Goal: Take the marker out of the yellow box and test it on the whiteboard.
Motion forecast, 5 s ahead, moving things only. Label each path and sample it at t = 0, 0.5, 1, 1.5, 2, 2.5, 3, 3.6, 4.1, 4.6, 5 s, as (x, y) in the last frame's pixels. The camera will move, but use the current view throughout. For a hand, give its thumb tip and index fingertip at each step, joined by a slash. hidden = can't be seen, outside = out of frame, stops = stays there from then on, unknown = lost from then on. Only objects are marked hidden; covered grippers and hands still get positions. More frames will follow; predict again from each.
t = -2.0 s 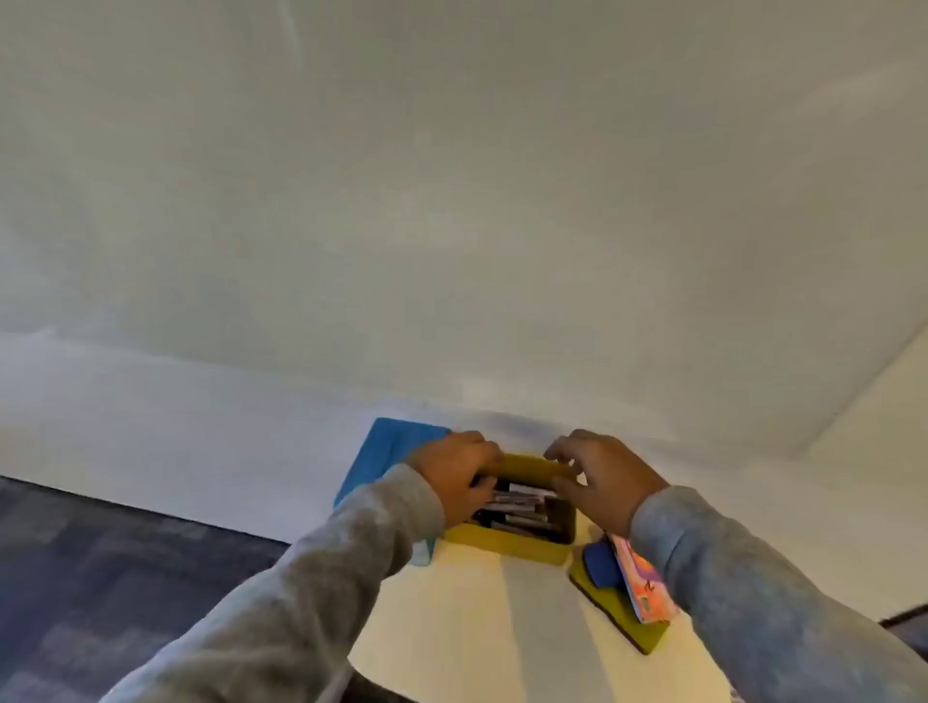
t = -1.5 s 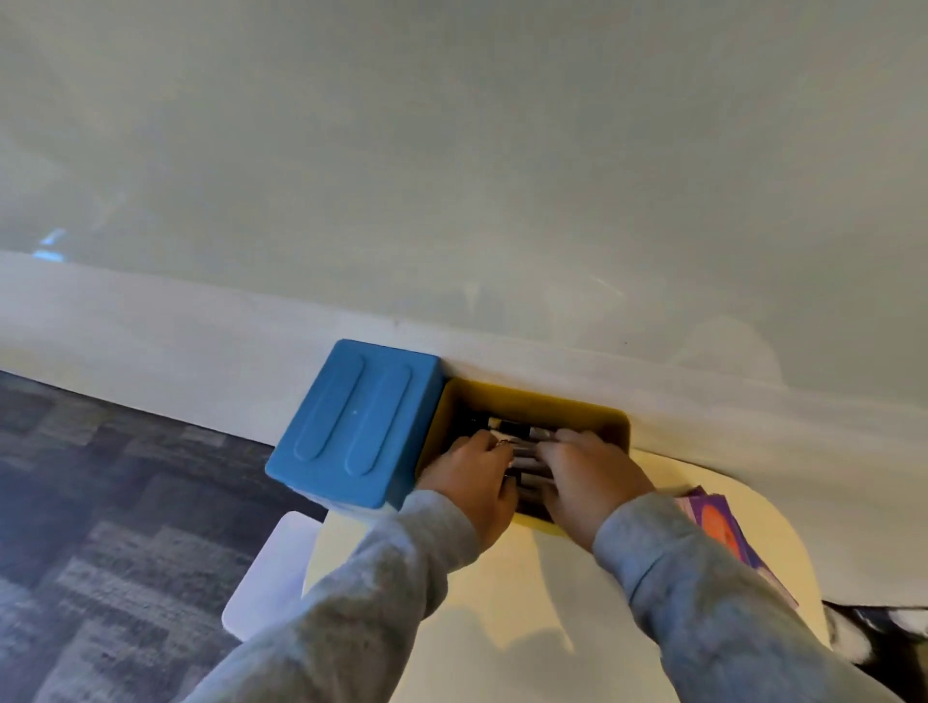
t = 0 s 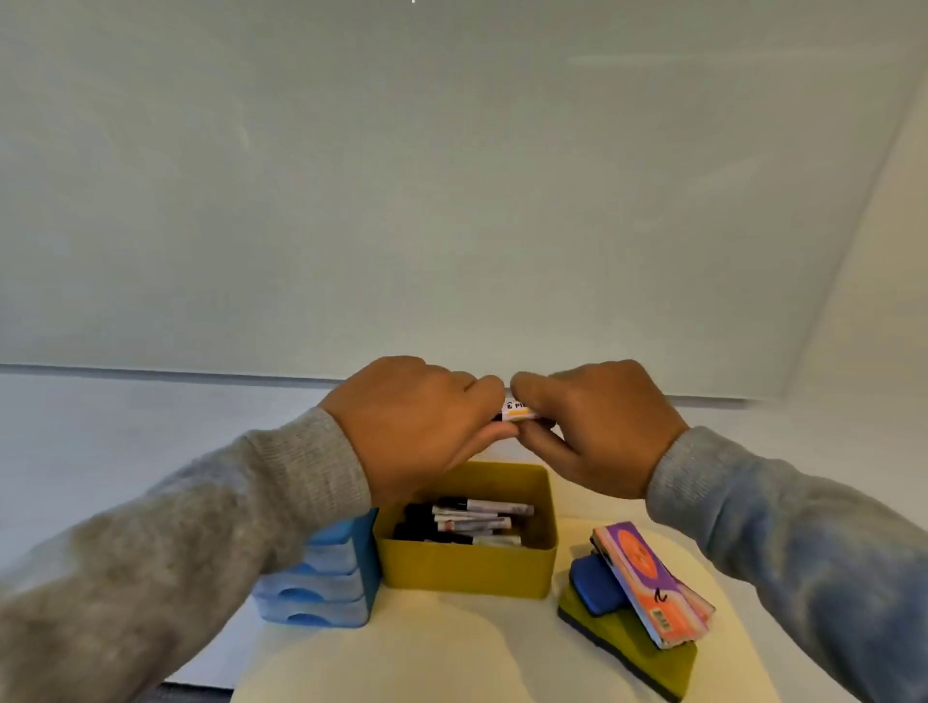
white marker with yellow label: (518, 409) (690, 376) (580, 396) (556, 294) (608, 134) (536, 157) (591, 134) (616, 165) (645, 193) (600, 269) (637, 249)
black marker cap: hidden (440, 390) (452, 420) (413, 281) (459, 144) (462, 154) (455, 187) (454, 190) (455, 193) (454, 199) (455, 201)
left hand: (511, 419)/(471, 410) (472, 408)/(401, 416) (478, 410)/(444, 443) (429, 271)/(414, 298) (470, 139)/(467, 83) (467, 151)/(456, 62) (459, 177)/(445, 101) (459, 181)/(444, 104) (462, 185)/(445, 108) (460, 192)/(444, 114) (464, 193)/(446, 118)
right hand: (505, 417)/(520, 418) (685, 378)/(722, 420) (597, 417)/(588, 375) (536, 291)/(541, 277) (581, 130)/(595, 127) (500, 150)/(516, 141) (551, 103)/(558, 104) (577, 130)/(582, 140) (605, 160)/(609, 174) (561, 240)/(568, 250) (600, 216)/(603, 227)

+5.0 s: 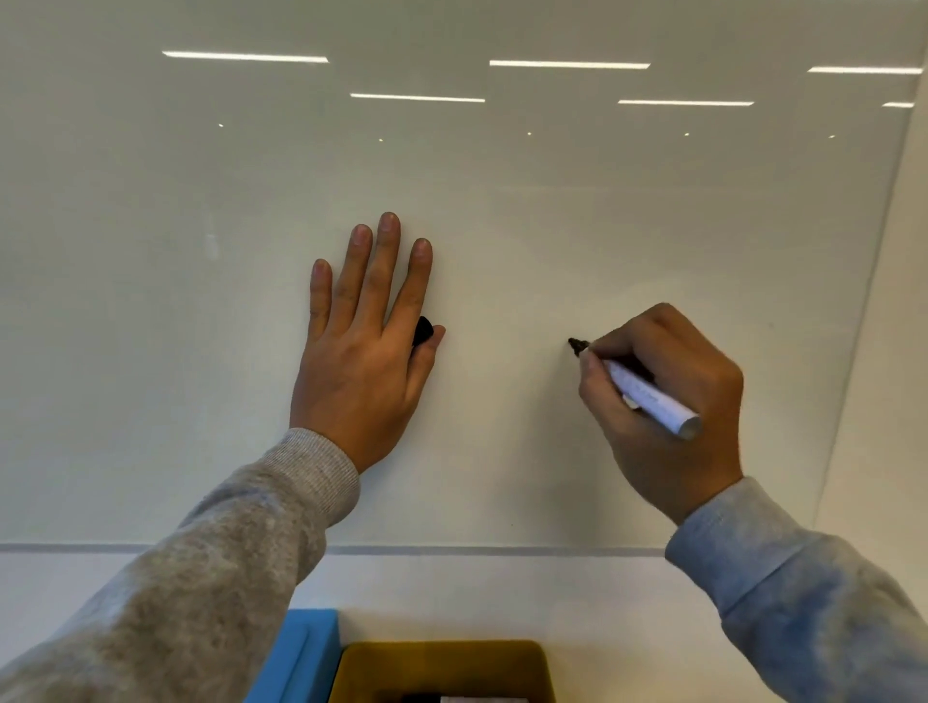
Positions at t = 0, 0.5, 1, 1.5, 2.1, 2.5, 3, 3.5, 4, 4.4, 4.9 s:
white marker with yellow label: (638, 390) (636, 394) (595, 451) (615, 456) (594, 491) (547, 674) outside outside outside outside outside
black marker cap: (422, 330) (422, 334) (422, 337) (422, 339) (399, 369) outside outside outside outside outside outside
left hand: (433, 322)/(413, 245) (428, 324)/(410, 247) (427, 327)/(409, 250) (429, 330)/(409, 254) (411, 370)/(410, 295) outside outside outside outside outside outside
right hand: (591, 351)/(596, 363) (591, 352)/(595, 365) (549, 417)/(554, 420) (571, 417)/(576, 421) (545, 489)/(553, 455) outside/(572, 560) outside/(527, 657) outside/(512, 693) outside outside outside

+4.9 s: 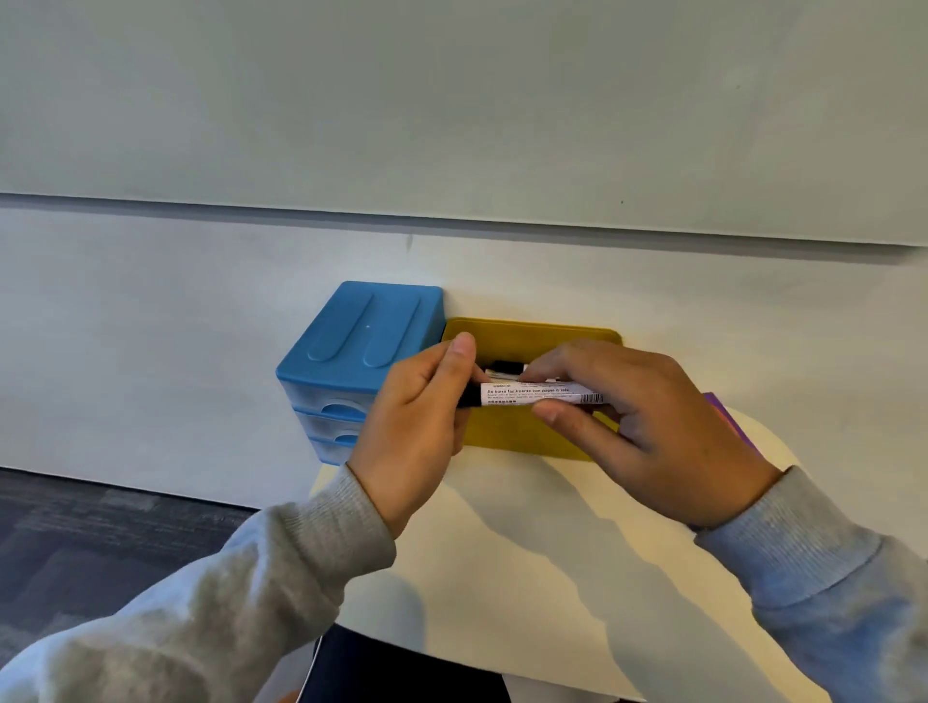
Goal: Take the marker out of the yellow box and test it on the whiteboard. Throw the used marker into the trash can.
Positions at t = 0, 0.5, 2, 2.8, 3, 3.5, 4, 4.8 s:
white marker with yellow label: (531, 394) (508, 417) (273, 581) (291, 602) (293, 601) hidden hidden hidden
black marker cap: (471, 394) (465, 413) (285, 573) (292, 591) (294, 590) (306, 570) (317, 550) hidden
small white trash can: (264, 593) (264, 593) (264, 593) (229, 602) (236, 600) (285, 549) (284, 556) (245, 614)
left hand: (467, 333)/(490, 391) (466, 352)/(486, 400) (264, 589)/(259, 597) (272, 646)/(278, 611) (273, 648)/(281, 623) (327, 571)/(326, 559) (330, 586)/(327, 559) (286, 533)/(272, 540)
right hand: (538, 396)/(521, 380) (510, 420)/(511, 437) (383, 516)/(381, 500) (384, 516)/(377, 501) (383, 517)/(379, 503) (382, 519)/(378, 504) (380, 520)/(376, 505) (420, 491)/(409, 490)

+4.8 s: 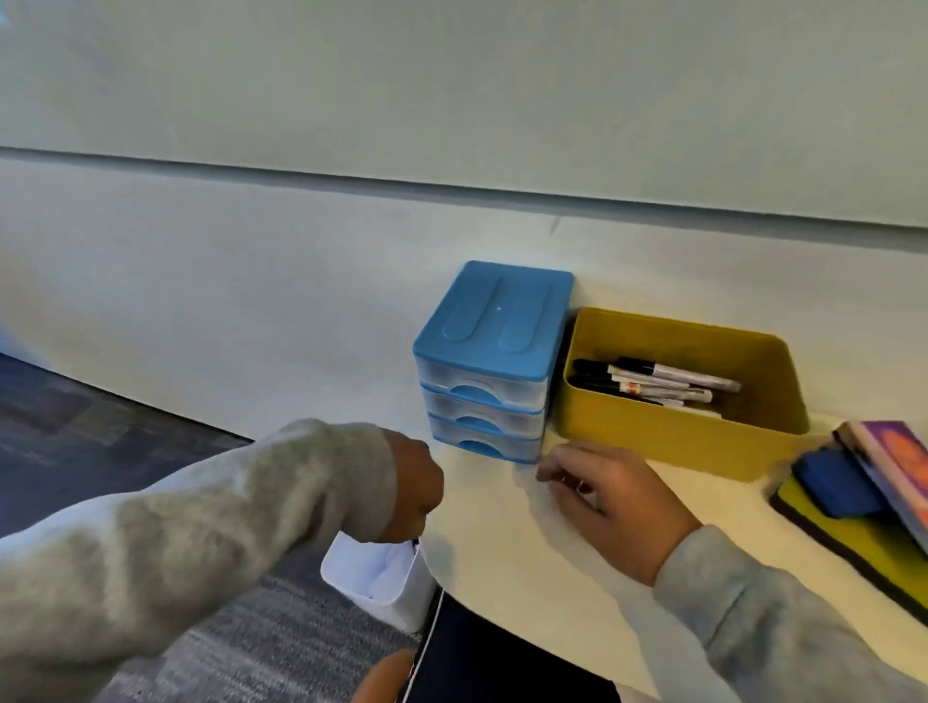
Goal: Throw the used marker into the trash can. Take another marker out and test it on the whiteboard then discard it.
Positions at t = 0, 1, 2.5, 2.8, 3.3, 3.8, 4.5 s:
white marker with orange band: (660, 391) (662, 386) outside outside outside hidden hidden
black marker cap: (600, 386) hidden outside outside outside outside outside
left hand: (418, 506)/(401, 510) (630, 385)/(618, 379) outside outside/(877, 143) outside outside outside
right hand: (552, 485)/(541, 483) (689, 378)/(695, 387) outside outside outside unknown

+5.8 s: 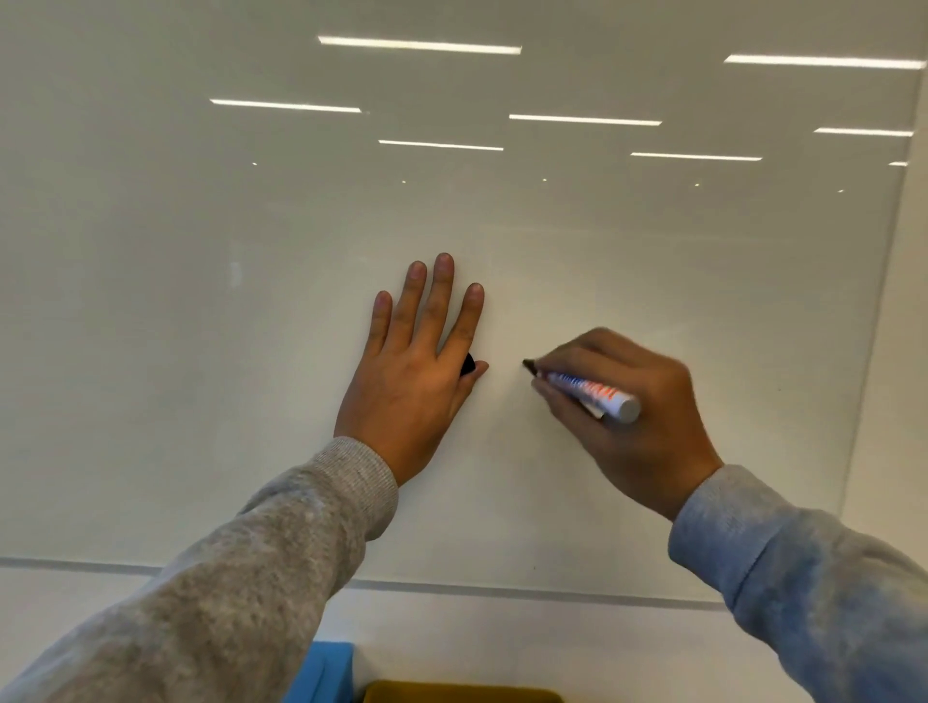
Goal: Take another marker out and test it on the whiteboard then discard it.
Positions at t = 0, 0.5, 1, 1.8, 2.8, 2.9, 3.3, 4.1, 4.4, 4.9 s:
white marker with orange band: (586, 391) (660, 348) (607, 398) (622, 439) (721, 376) (725, 377) (708, 424) outside outside outside
black marker cap: (467, 364) (466, 363) (467, 365) (467, 366) (466, 364) (466, 362) (455, 392) outside outside outside
left hand: (474, 360)/(463, 284) (475, 359)/(462, 285) (474, 359)/(463, 283) (477, 362)/(464, 287) (474, 362)/(465, 287) (475, 363)/(462, 287) (465, 389)/(464, 340) outside outside outside
right hand: (544, 376)/(544, 364) (610, 333)/(613, 327) (565, 386)/(564, 376) (581, 421)/(583, 409) (663, 358)/(672, 339) (664, 364)/(671, 345) (647, 436)/(733, 365) outside/(647, 688) outside outside

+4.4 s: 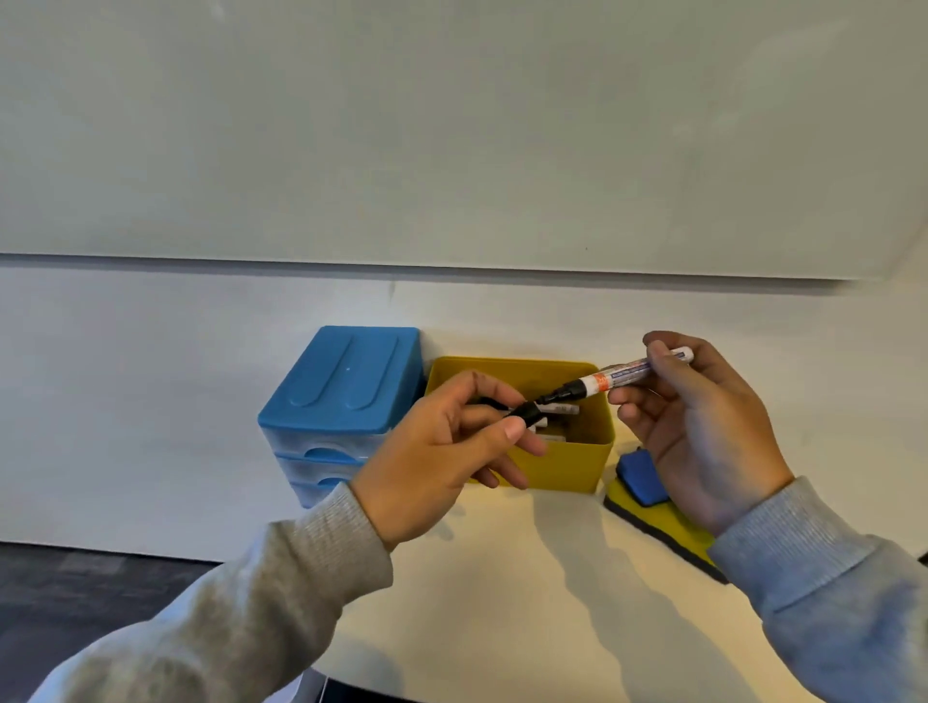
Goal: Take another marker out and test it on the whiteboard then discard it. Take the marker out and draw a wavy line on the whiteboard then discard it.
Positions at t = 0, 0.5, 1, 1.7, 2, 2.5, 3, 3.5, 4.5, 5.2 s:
white marker with orange band: (616, 375) (598, 373) (565, 376) (556, 428) (558, 439) (538, 448) (508, 415) (428, 447) (242, 574) hidden
black marker cap: (523, 415) (521, 393) (504, 376) (481, 425) (489, 436) (485, 444) (457, 377) (436, 377) (257, 555) hidden
left hand: (512, 422)/(517, 405) (513, 404)/(506, 395) (470, 376)/(501, 364) (468, 369)/(477, 437) (481, 384)/(495, 441) (482, 392)/(493, 447) (483, 412)/(499, 393) (436, 413)/(442, 413) (247, 575)/(237, 587) (264, 558)/(249, 543)
right hand: (651, 350)/(639, 340) (655, 344)/(620, 334) (624, 363)/(586, 359) (560, 438)/(545, 418) (549, 448)/(551, 447) (544, 462)/(545, 464) (537, 430)/(516, 436) (445, 515)/(436, 504) (437, 534)/(427, 512) (439, 533)/(427, 510)

